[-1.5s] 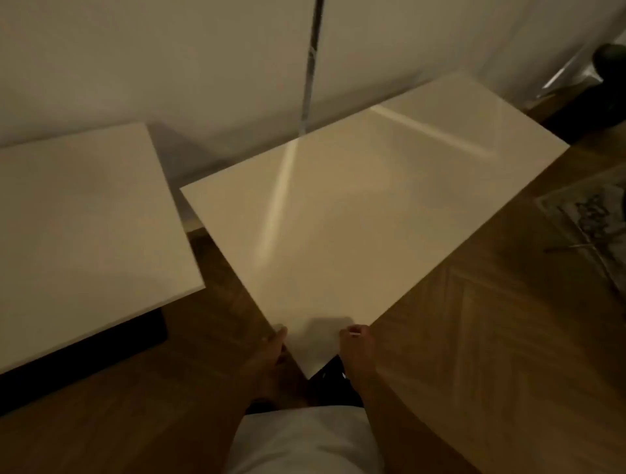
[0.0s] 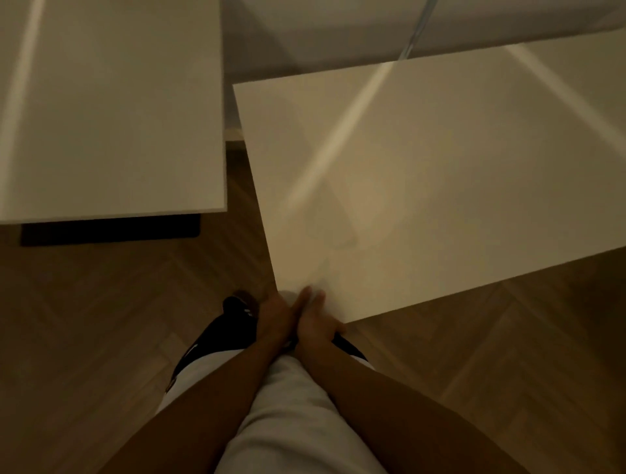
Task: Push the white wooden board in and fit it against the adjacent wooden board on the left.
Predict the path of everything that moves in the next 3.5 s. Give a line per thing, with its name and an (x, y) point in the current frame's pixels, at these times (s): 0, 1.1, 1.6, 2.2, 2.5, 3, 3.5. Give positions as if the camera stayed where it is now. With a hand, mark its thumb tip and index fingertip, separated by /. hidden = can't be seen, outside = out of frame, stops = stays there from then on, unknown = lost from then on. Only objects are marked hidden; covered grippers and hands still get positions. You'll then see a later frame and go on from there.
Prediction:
white wooden board (tabletop): (460, 166) (444, 151) (438, 152) stops
left hand: (308, 285)/(287, 307) (272, 237)/(260, 255) (253, 225)/(245, 248) (241, 233)/(232, 238) (239, 234)/(242, 235) (328, 257)/(327, 235) (414, 259)/(406, 234)
right hand: (318, 287)/(326, 322) (289, 249)/(278, 270) (272, 237)/(271, 268) (261, 231)/(282, 271) (280, 244)/(324, 237) (327, 249)/(368, 228) (411, 252)/(433, 242)

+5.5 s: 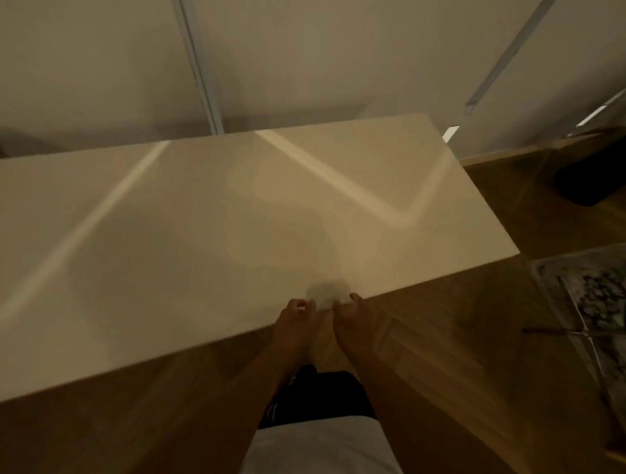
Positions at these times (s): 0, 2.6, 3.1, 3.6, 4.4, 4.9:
white wooden board (tabletop): (220, 227) (239, 219) (240, 216) stops
left hand: (312, 301)/(309, 306) (359, 245)/(357, 278) unknown

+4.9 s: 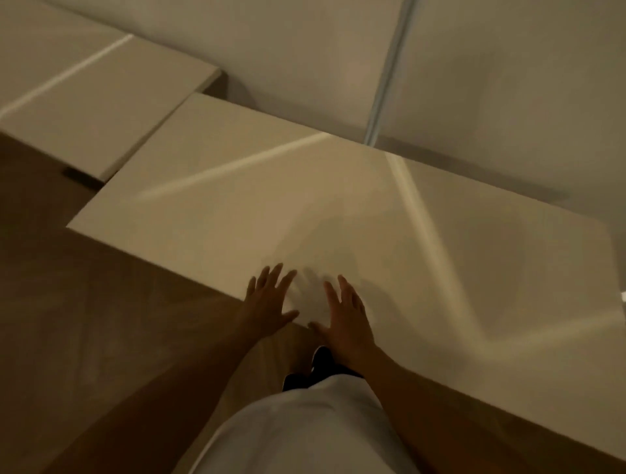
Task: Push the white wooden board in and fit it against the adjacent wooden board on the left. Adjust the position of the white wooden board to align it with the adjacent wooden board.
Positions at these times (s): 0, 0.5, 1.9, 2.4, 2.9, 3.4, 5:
white wooden board (tabletop): (337, 235) (337, 235) (337, 235) (330, 232) (329, 236) (328, 228) (329, 215)
left hand: (299, 311)/(291, 268) (230, 285)/(210, 250) (117, 248)/(120, 207) (118, 233)/(126, 201) (117, 236)/(137, 205) (115, 216)/(141, 185) (124, 244)/(122, 246)
right hand: (309, 319)/(327, 278) (234, 289)/(244, 245) (99, 244)/(124, 203) (122, 249)/(137, 205) (116, 250)/(140, 202) (123, 228)/(143, 182) (129, 266)/(142, 276)

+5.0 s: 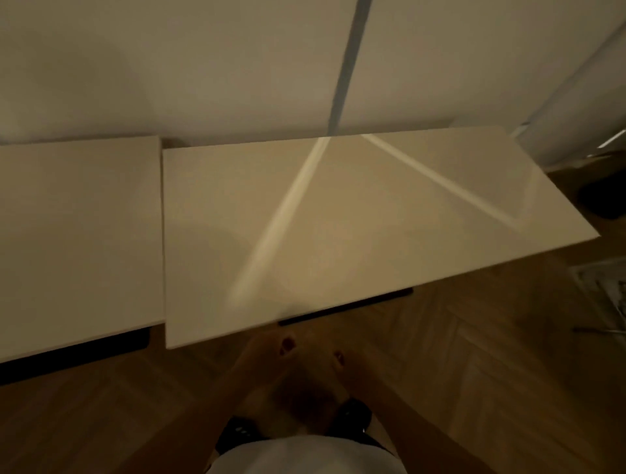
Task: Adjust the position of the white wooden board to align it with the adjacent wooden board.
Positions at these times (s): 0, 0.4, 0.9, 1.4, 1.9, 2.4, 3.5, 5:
left hand: (299, 346)/(285, 354) (421, 329)/(408, 331) (493, 298)/(482, 284) (519, 260)/(507, 243) (529, 256)/(511, 235) (512, 273)/(499, 241) (512, 271)/(493, 237) (509, 261)/(493, 225)
right hand: (330, 355)/(334, 356) (431, 330)/(433, 349) (517, 306)/(512, 298) (539, 267)/(546, 243) (536, 260)/(531, 231) (528, 259)/(519, 230) (514, 256)/(508, 223) (515, 253)/(501, 224)

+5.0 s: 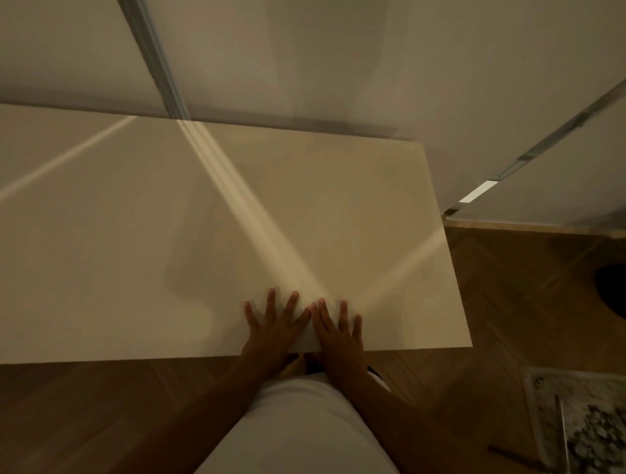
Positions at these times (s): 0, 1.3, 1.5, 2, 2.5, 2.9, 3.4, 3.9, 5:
left hand: (288, 376)/(300, 312) (296, 375)/(297, 313) (301, 349)/(291, 310) (114, 375)/(91, 330) outside outside outside outside outside
right hand: (305, 366)/(316, 313) (309, 367)/(314, 311) (292, 348)/(300, 299) (82, 385)/(101, 320) outside outside outside outside outside

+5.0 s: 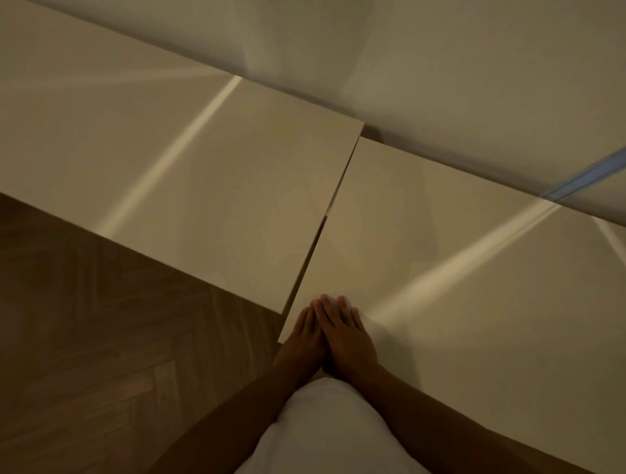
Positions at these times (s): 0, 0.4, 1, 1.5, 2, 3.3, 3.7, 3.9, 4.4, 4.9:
white wooden board (tabletop): (518, 313) (512, 309) (522, 303) (522, 303) (522, 303) (522, 303) (522, 303) (522, 303) (522, 303) (508, 301)
left hand: (326, 346)/(330, 315) (323, 322)/(329, 294) (333, 340)/(335, 299) (406, 396)/(406, 336) outside outside outside outside outside outside
right hand: (323, 353)/(318, 301) (319, 333)/(316, 284) (316, 343)/(328, 277) (412, 388)/(452, 340) outside outside outside outside outside outside

